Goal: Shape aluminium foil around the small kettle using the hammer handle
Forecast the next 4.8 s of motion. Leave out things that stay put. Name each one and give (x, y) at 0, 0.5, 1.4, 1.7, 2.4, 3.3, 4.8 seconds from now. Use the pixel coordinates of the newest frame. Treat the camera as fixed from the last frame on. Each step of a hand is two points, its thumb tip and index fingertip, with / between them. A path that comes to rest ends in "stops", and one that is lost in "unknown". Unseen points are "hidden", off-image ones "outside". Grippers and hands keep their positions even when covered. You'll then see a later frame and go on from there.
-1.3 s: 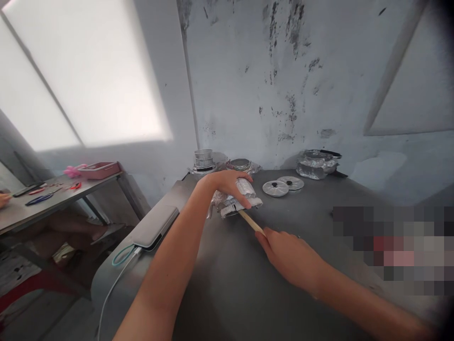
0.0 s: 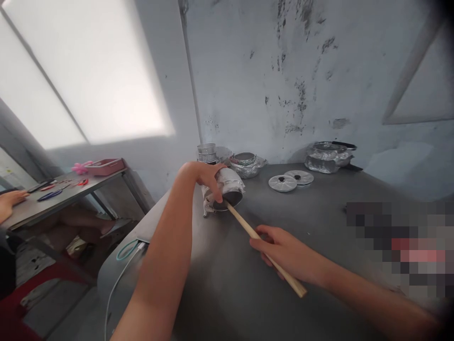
small dented aluminium kettle: (224, 189) (222, 189) (236, 185) (237, 184) (243, 185) (249, 184) (245, 182)
wooden-handled hammer: (256, 237) (257, 237) (263, 227) (266, 226) (268, 223) (270, 222) (273, 217)
left hand: (217, 197)/(227, 165) (209, 191)/(222, 162) (221, 194)/(237, 163) (227, 196)/(235, 160) (250, 200)/(246, 162) (262, 197)/(255, 162) (261, 189)/(251, 161)
right hand: (252, 240)/(254, 248) (253, 242)/(252, 243) (267, 236)/(265, 231) (269, 234)/(260, 218) (269, 229)/(269, 234) (271, 225)/(268, 226) (273, 221)/(273, 228)

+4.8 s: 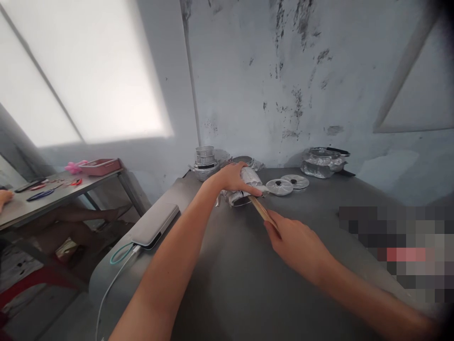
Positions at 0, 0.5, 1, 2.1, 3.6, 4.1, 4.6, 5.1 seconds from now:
left hand: (259, 193)/(249, 165) (258, 192)/(246, 164) (257, 190)/(245, 164) (251, 186)/(242, 164) (252, 175)/(239, 162) (243, 192)/(244, 162) (248, 195)/(249, 169) (249, 196)/(245, 167)
right hand: (270, 225)/(269, 232) (272, 227)/(272, 233) (272, 229)/(273, 234) (269, 223)/(273, 231) (264, 211)/(257, 217) (264, 217)/(264, 222) (266, 220)/(274, 235) (263, 219)/(272, 236)

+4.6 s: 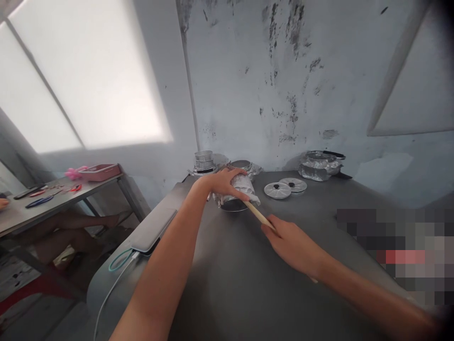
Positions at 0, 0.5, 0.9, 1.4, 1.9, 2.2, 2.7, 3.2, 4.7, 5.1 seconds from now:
wooden-handled hammer: (269, 225) (263, 225) (265, 226) (262, 226) (261, 224) (259, 227) (259, 225) (259, 227) (255, 233) (256, 232)
left hand: (246, 199)/(247, 173) (247, 200)/(243, 171) (248, 198)/(242, 174) (254, 187)/(241, 172) (254, 182)/(243, 176) (253, 180)/(241, 176) (252, 179)/(239, 176) (255, 190)/(244, 174) (247, 204)/(243, 171) (245, 205)/(242, 172)
right hand: (264, 224)/(273, 238) (261, 223)/(270, 240) (262, 224)/(269, 237) (263, 226)/(250, 208) (261, 225)/(248, 205) (258, 226)/(246, 209) (259, 224)/(247, 205) (259, 226)/(246, 209) (251, 239)/(256, 251) (252, 237)/(259, 254)

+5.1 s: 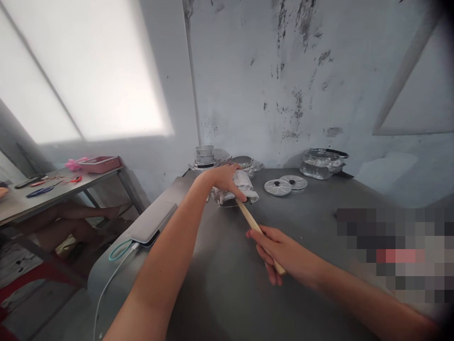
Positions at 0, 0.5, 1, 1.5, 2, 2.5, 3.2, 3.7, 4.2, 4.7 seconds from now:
right hand: (251, 232)/(258, 249) (246, 234)/(253, 249) (249, 233)/(251, 243) (260, 228)/(249, 207) (259, 231)/(246, 211) stops

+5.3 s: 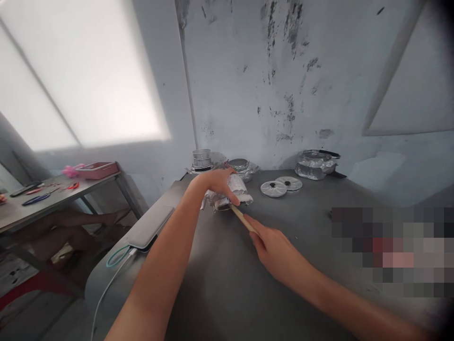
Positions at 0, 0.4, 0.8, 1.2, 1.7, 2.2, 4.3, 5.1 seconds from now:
small dented aluminium kettle: (228, 191) (227, 191) (227, 190) (226, 190) (226, 190) (225, 190) (241, 201) (243, 202)
wooden-handled hammer: (250, 228) (250, 228) (249, 226) (248, 225) (248, 226) (247, 225) (278, 165) (278, 169)
left hand: (236, 202)/(239, 172) (234, 200)/(237, 172) (232, 199)/(236, 172) (230, 196)/(235, 170) (231, 197)/(234, 171) (231, 196)/(233, 170) (229, 185)/(229, 186) unknown
right hand: (254, 231)/(241, 213) (254, 233)/(240, 214) (255, 234)/(241, 217) (254, 234)/(241, 216) (253, 231)/(239, 213) (252, 230)/(239, 213) (263, 218)/(289, 221) (265, 215)/(285, 219)

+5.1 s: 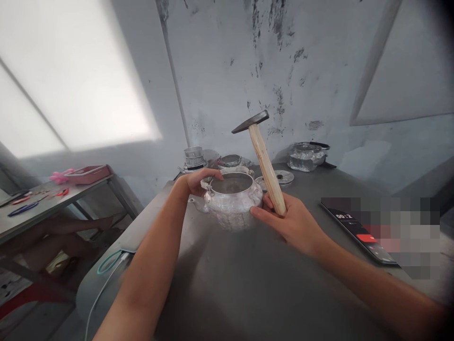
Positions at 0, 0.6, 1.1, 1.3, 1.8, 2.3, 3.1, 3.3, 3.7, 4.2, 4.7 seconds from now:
small dented aluminium kettle: (232, 199) (232, 198) (231, 196) (230, 195) (229, 195) (208, 184) (215, 188) (217, 188) stops
wooden-handled hammer: (265, 163) (262, 165) (259, 170) (260, 170) (256, 171) (254, 193) (250, 213) (252, 217) (251, 219) (248, 221) (245, 222)
right hand: (254, 210)/(274, 213) (253, 208)/(272, 211) (250, 212)/(270, 214) (250, 213)/(270, 214) (249, 217)/(271, 217) (271, 209)/(287, 220) (261, 223)/(273, 234) (252, 221)/(263, 235) (250, 223)/(258, 236) (250, 226)/(236, 209) (248, 226)/(235, 209)

